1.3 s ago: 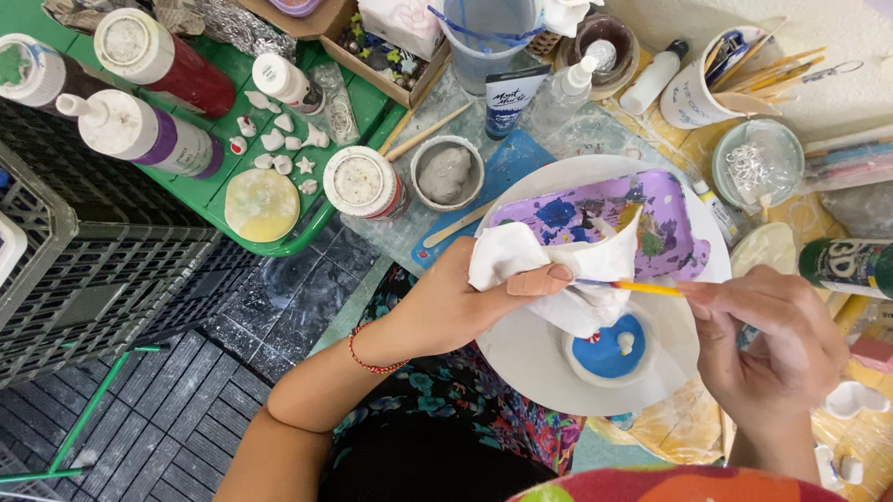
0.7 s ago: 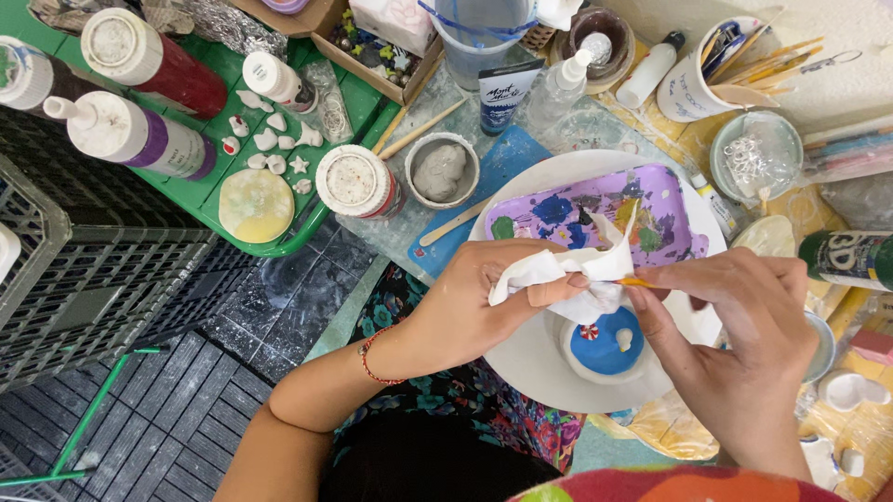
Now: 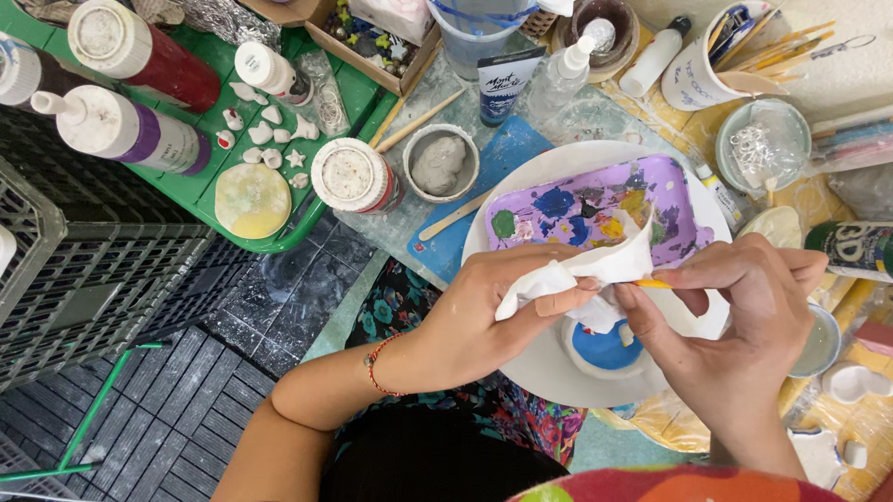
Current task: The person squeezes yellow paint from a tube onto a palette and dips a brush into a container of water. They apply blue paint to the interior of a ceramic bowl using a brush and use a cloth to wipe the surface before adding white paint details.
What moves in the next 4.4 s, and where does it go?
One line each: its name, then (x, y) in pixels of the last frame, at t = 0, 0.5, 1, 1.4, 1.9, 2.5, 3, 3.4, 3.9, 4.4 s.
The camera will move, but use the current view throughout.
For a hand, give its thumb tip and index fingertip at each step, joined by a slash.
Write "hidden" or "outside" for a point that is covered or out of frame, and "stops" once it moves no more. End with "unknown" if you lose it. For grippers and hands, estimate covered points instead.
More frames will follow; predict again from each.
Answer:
white paper tissue: (583, 271) (577, 259) (582, 268) (593, 280) (598, 292) (580, 251) (586, 256) (582, 262) (586, 261) (593, 271)
thin yellow-handled paintbrush: (656, 283) (646, 270) (652, 278) (661, 287) (664, 291) (644, 269) (645, 270) (642, 275) (645, 274) (653, 279)
left hand: (580, 303)/(594, 286) (569, 292)/(580, 285) (574, 301)/(589, 282) (587, 318)/(597, 295) (590, 324)/(602, 292) (558, 278)/(567, 266) (572, 288)/(582, 282) (579, 291)/(591, 266) (584, 292)/(594, 275) (583, 305)/(593, 281)
right hand: (618, 285)/(682, 286) (631, 285)/(663, 271) (629, 283)/(670, 280) (617, 291)/(679, 282) (613, 294)/(678, 283) (644, 279)/(664, 277) (634, 276)/(667, 275) (636, 283)/(665, 277) (624, 278)/(666, 270) (614, 288)/(669, 275)

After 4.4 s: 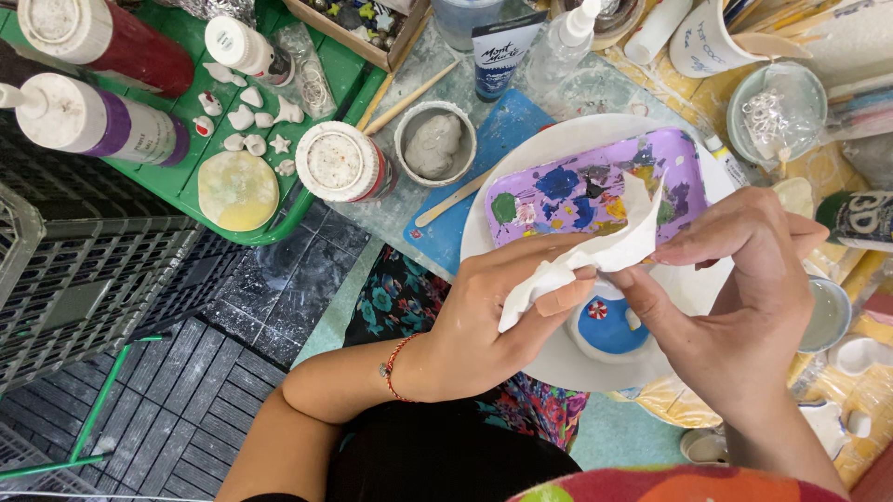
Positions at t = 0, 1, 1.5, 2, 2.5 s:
thin yellow-handled paintbrush: (653, 261) (683, 264) (646, 257) (642, 265) (688, 279)
left hand: (579, 293)/(589, 265) (586, 273)/(595, 244) (580, 285)/(588, 262) (590, 296)/(599, 272) (584, 290)/(592, 264)
right hand: (612, 271)/(670, 256) (639, 272)/(657, 247) (621, 266)/(665, 250) (604, 274)/(663, 257) (649, 287)/(662, 260)

